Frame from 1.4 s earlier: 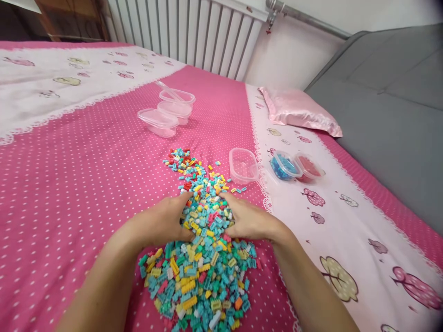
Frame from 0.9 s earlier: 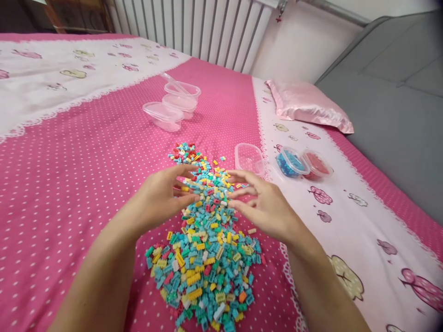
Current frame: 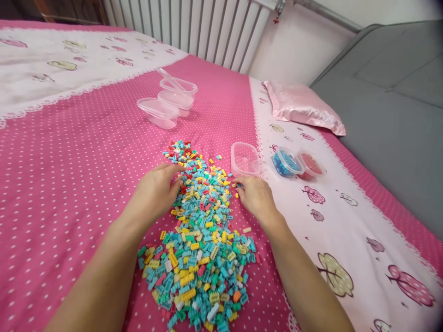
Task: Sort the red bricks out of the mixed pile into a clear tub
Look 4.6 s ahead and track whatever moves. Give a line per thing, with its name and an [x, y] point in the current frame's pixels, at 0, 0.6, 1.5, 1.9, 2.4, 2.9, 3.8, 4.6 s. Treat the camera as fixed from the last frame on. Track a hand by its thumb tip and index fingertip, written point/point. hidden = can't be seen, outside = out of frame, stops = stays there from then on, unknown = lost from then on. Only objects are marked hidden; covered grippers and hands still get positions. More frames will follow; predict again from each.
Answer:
clear plastic tub: [246, 160] [246, 160] [246, 160] [246, 160] [246, 160] [246, 160] [249, 165] [316, 279]
left hand: [184, 177]/[185, 170] [184, 179]/[186, 171] [183, 180]/[184, 172] [184, 180]/[184, 173] [184, 180]/[184, 172] [183, 180]/[183, 173] [181, 178]/[180, 170] [103, 287]/[98, 246]
right hand: [241, 188]/[234, 183] [239, 193]/[238, 185] [234, 188]/[228, 186] [235, 189]/[229, 186] [237, 190]/[231, 188] [239, 188]/[236, 186] [251, 182]/[248, 182] outside/[349, 288]

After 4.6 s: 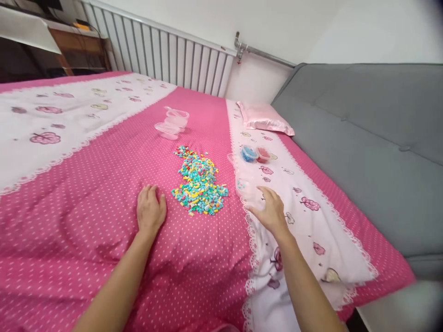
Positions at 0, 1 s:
left hand: [163, 195]/[156, 186] [170, 208]/[158, 195]

